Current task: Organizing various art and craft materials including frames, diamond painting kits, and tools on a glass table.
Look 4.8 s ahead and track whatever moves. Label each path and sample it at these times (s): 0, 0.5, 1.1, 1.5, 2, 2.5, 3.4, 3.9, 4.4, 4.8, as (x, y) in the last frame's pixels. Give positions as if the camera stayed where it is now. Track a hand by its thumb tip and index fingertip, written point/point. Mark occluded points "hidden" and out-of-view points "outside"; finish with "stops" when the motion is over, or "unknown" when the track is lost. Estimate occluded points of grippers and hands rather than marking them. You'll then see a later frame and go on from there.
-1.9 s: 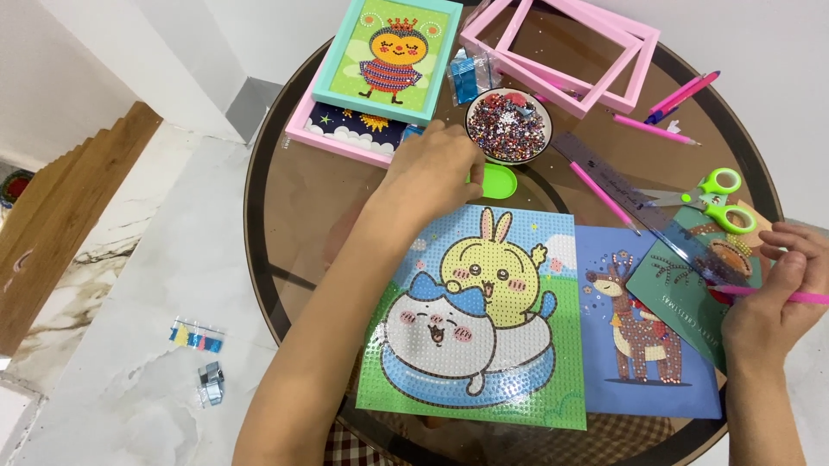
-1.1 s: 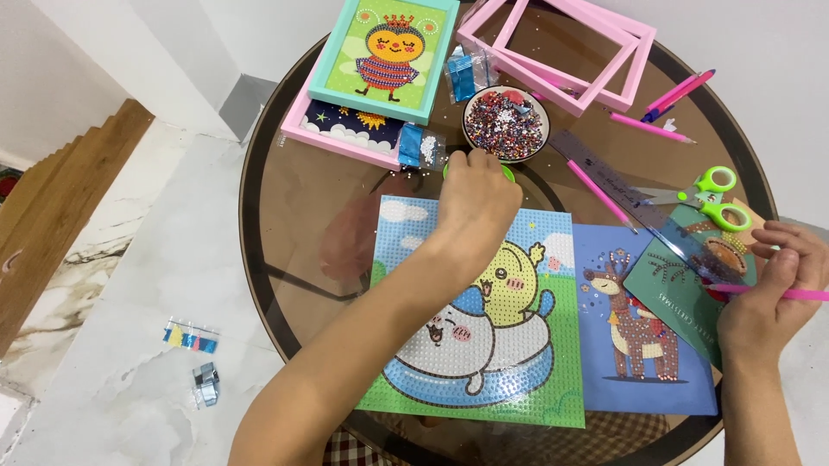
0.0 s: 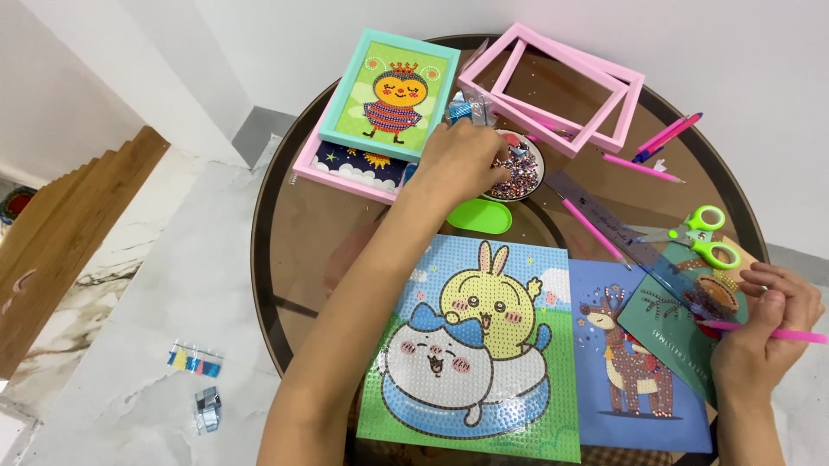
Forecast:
teal framed bee picture: (391, 96) (391, 96) (391, 96) (391, 96) (391, 96) (391, 96) (391, 96) (391, 96) (396, 102) (361, 65)
pink applicator pen: (764, 331) (766, 326) (780, 336) (780, 331) (754, 323) (775, 334) (780, 332) (781, 330) (768, 321) (760, 318)
strip of blue bead packets: (464, 107) (464, 107) (476, 110) (445, 80) (377, 72) (420, 84) (449, 146) (435, 133) (444, 135) (404, 114)
left hand: (509, 175)/(503, 156) (465, 73)/(485, 80) (464, 133)/(480, 122) (439, 96)/(446, 89) (385, 91)/(379, 71) (419, 79)/(423, 55) (457, 76)/(463, 68) (424, 49)/(427, 70) (345, 105)/(343, 96) (300, 51)/(298, 55)
right hand: (779, 290)/(752, 278) (790, 288)/(761, 274) (806, 300)/(774, 283) (802, 291)/(772, 278) (786, 288)/(755, 280) (800, 296)/(761, 286) (809, 294)/(769, 290) (807, 293)/(768, 290) (798, 289)/(762, 286) (794, 291)/(757, 286)

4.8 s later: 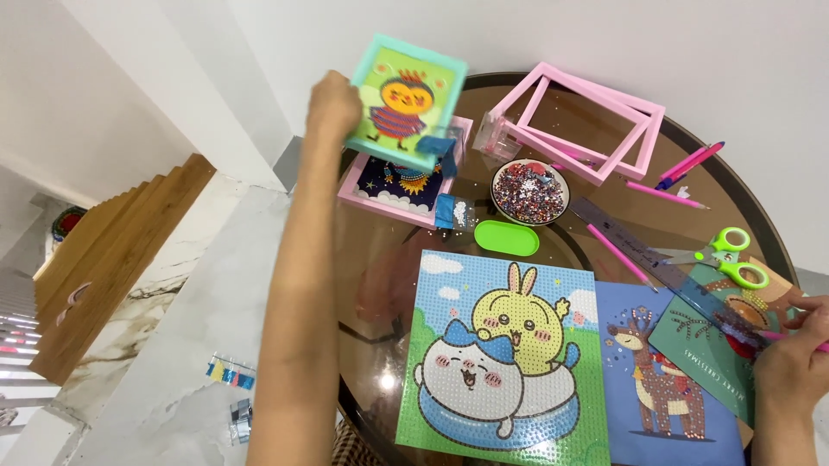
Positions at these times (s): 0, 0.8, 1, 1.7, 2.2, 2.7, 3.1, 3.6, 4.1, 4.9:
teal framed bee picture: (403, 102) (416, 155) (419, 158) (428, 162) (430, 163) (439, 177) (436, 172) (437, 167) (432, 164) (426, 138)
pink framed night sky picture: (399, 179) (399, 179) (399, 179) (399, 179) (399, 179) (399, 179) (399, 179) (461, 227) (477, 178) (456, 142)
pink applicator pen: (794, 342) (825, 349) outside outside outside outside outside outside outside (825, 345)
left hand: (346, 89)/(343, 93) (363, 141)/(353, 158) (378, 150)/(353, 158) (420, 172)/(360, 150) (408, 166)/(375, 159) (426, 234)/(380, 143) (404, 216)/(372, 145) (469, 235)/(420, 166) (461, 222)/(425, 169) (430, 189)/(408, 154)
right hand: (828, 315)/(790, 309) outside/(810, 310) outside/(828, 317) outside outside outside outside outside outside outside

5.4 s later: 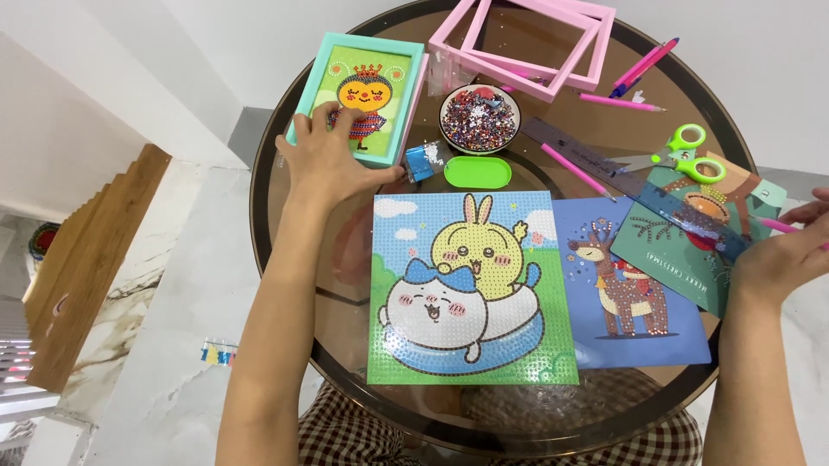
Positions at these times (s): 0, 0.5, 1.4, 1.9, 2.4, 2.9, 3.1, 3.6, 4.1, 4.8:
bowl of mixed beads: (479, 119) (479, 119) (479, 119) (479, 119) (486, 122) (491, 122) (487, 124) (486, 197) (478, 194) (476, 197)
pink applicator pen: (790, 232) (802, 235) (808, 228) (805, 227) (795, 231) (787, 243) (786, 241) (607, 188) (555, 207) (526, 227)
left hand: (400, 171)/(358, 117) (394, 151)/(371, 110) (380, 151)/(378, 135) (419, 157)/(416, 123) (509, 161)/(475, 65) (509, 156)/(485, 63) (504, 163)/(480, 56) (487, 246)/(484, 122) (471, 239)/(481, 112) (468, 244)/(480, 118)
right hand: outside/(810, 194) outside/(808, 197) outside/(806, 192) outside/(802, 192) (828, 196)/(789, 193) (820, 207)/(784, 205) (819, 208)/(784, 204) (565, 179)/(565, 171) (506, 207)/(500, 198) (479, 224)/(475, 216)

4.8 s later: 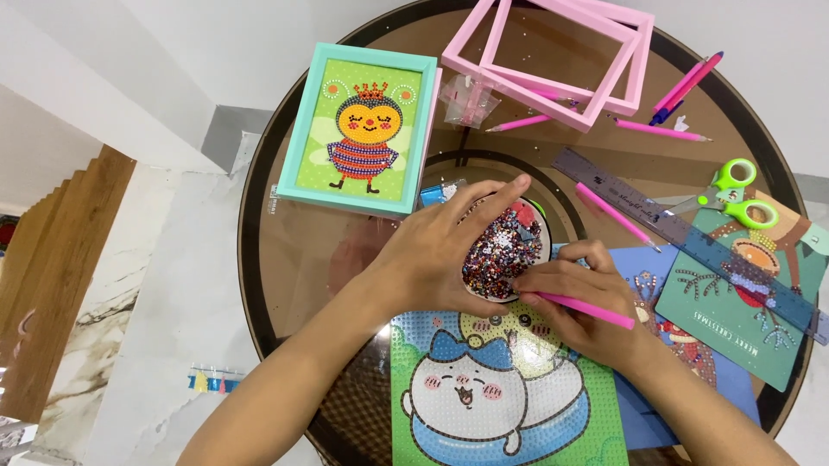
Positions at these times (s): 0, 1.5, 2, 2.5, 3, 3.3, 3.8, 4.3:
pink applicator pen: (575, 306) (547, 328) (547, 327) (545, 325) (552, 317) (570, 301) (602, 300) (566, 329)
left hand: (502, 316)/(524, 179) (490, 318)/(518, 178) (490, 317)/(519, 178) (490, 318)/(519, 177) (484, 321)/(519, 178) (489, 321)/(513, 172) (491, 317)/(508, 168) (497, 310)/(502, 164)
right hand: (516, 296)/(512, 288) (500, 311)/(488, 295) (497, 311)/(488, 295) (497, 310)/(487, 292) (504, 304)/(494, 289) (522, 295)/(512, 283) (555, 308)/(541, 309) (513, 333)/(497, 324)

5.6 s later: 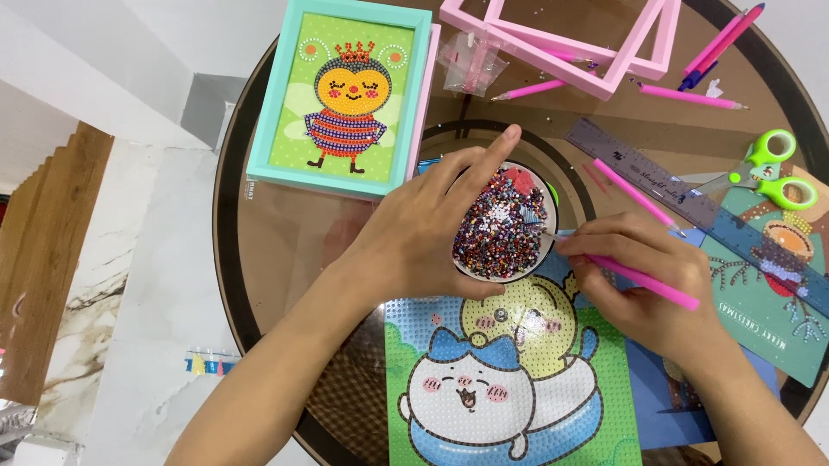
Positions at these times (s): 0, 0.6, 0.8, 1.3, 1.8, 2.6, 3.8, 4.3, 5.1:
bowl of mixed beads: (503, 224) (504, 224) (503, 225) (503, 225) (502, 223) (513, 248) stops
pink applicator pen: (628, 273) (631, 273) (595, 266) (582, 256) (573, 275) (635, 254) (622, 265) (617, 271) (639, 262)
left hand: (500, 294)/(510, 135) (499, 297)/(511, 134) (498, 299)/(512, 135) (497, 298)/(511, 135) (499, 296)/(509, 132) (510, 318)/(532, 161) (504, 322)/(540, 166) stops
right hand: (579, 252)/(564, 251) (584, 251)/(568, 248) (569, 252)/(551, 226) (557, 257)/(552, 235) (554, 274)/(555, 271) (617, 246)/(609, 249) (574, 267)/(587, 248) (573, 267)/(566, 256) (591, 247)/(587, 242)

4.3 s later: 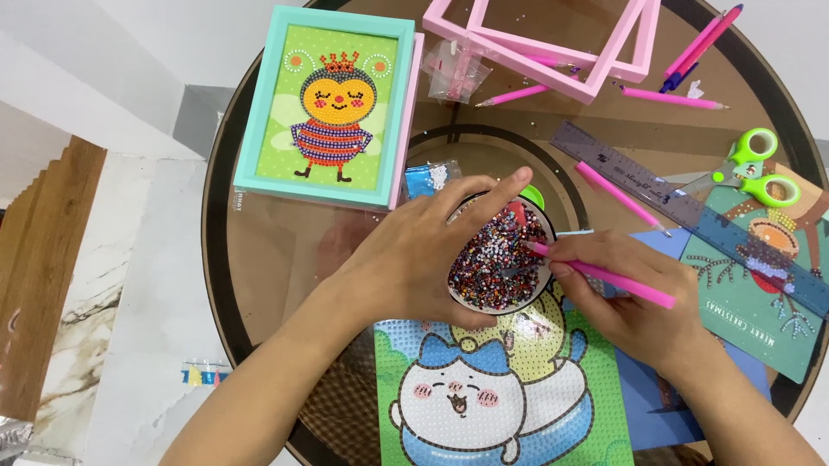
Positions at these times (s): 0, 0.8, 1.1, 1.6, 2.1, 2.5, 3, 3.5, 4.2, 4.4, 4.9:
teal framed bee picture: (326, 106) (326, 106) (326, 106) (326, 106) (326, 106) (326, 106) (326, 106) (326, 106) (326, 106) (326, 106) (349, 129)
bowl of mixed beads: (500, 255) (500, 255) (500, 254) (501, 254) (501, 256) (498, 254) (460, 195) (491, 238) (356, 129) (277, 116) (300, 121)
pink applicator pen: (600, 273) (622, 264) (624, 261) (630, 262) (586, 294) (630, 281) (713, 275) (702, 275) (693, 258) (699, 261) (629, 256)
left hand: (490, 327)/(523, 177) (489, 328)/(522, 177) (487, 329)/(522, 177) (487, 329)/(522, 177) (488, 330)/(523, 179) (493, 324)/(516, 170) (486, 264)/(439, 102) (499, 316)/(483, 140) (410, 172)/(278, 29) (336, 133)/(172, 36) (355, 138)/(200, 41)
right hand: (558, 270)/(551, 259) (574, 249)/(570, 244) (576, 249)/(571, 242) (579, 247)/(579, 245) (547, 284)/(551, 266) (587, 263)/(579, 250) (667, 252)/(651, 246) (653, 252)/(632, 242) (646, 233)/(625, 231) (647, 233)/(622, 224) (593, 235)/(578, 231)

